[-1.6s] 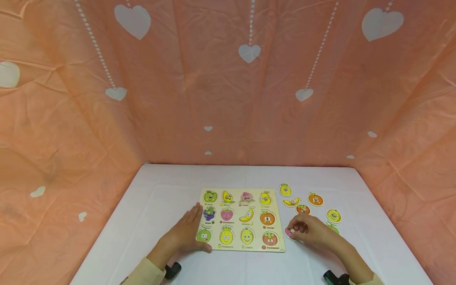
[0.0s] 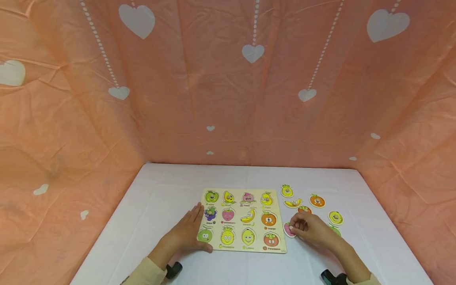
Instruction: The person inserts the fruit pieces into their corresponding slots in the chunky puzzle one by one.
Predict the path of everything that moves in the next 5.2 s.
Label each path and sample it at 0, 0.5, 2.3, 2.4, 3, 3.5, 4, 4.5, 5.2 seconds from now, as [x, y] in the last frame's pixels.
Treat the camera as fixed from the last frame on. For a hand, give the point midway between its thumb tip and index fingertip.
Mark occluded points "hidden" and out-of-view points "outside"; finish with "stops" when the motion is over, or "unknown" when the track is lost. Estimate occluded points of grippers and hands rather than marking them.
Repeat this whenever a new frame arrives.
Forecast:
pink strawberry puzzle piece: [290, 230] [284, 223] [245, 215] [244, 214] [237, 213] [233, 213] [229, 214] stops
right hand: [288, 229] [282, 223] [243, 214] [241, 214] [234, 213] [230, 213] [226, 214] stops

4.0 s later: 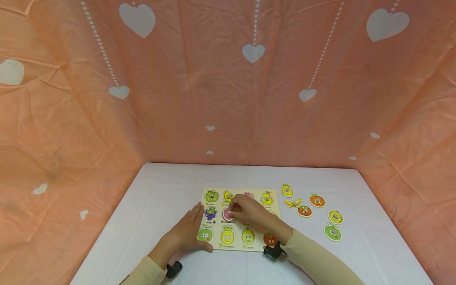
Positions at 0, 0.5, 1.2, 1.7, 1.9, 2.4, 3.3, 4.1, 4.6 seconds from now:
right hand: [226, 214] [225, 214] [225, 214] [226, 214] [227, 215] [233, 211] [253, 206] [274, 202] [287, 200]

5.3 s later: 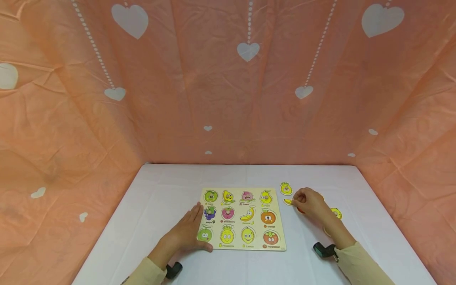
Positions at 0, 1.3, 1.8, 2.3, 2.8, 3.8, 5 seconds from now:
yellow banana puzzle piece: [291, 201] [290, 199] [283, 199] [272, 202] [264, 207] [248, 216] [248, 216]
right hand: [291, 202] [291, 200] [282, 200] [272, 203] [263, 208] [250, 216] [247, 216]

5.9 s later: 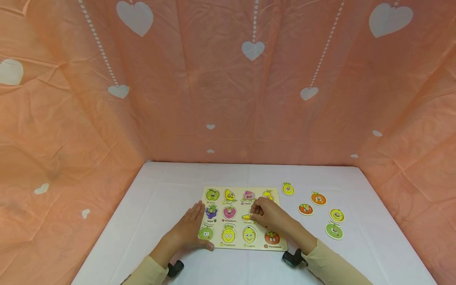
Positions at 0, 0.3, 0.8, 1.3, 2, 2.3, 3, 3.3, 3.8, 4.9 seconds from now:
right hand: [248, 216] [249, 216] [252, 217] [257, 217] [273, 212] [281, 209] [299, 203] [306, 201] [313, 200] [317, 200]

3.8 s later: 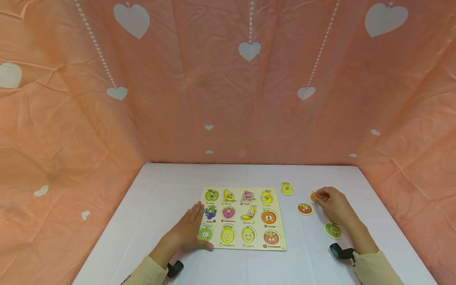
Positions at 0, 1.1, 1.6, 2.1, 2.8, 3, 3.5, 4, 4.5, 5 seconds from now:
orange fruit puzzle piece: [316, 198] [317, 198] [317, 198] [315, 197] [306, 199] [303, 200] [294, 204] [285, 208] [277, 213] [270, 216]
right hand: [312, 200] [316, 199] [316, 199] [315, 198] [305, 200] [301, 201] [292, 205] [284, 209] [275, 214] [269, 217]

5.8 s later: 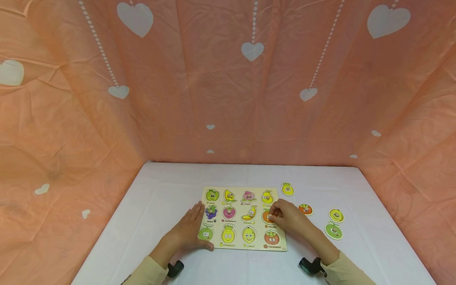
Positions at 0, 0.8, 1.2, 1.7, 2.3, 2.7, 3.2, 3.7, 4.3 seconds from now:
right hand: [267, 218] [268, 218] [271, 219] [284, 218] [305, 217] [317, 219] [326, 224] [327, 227] [331, 231]

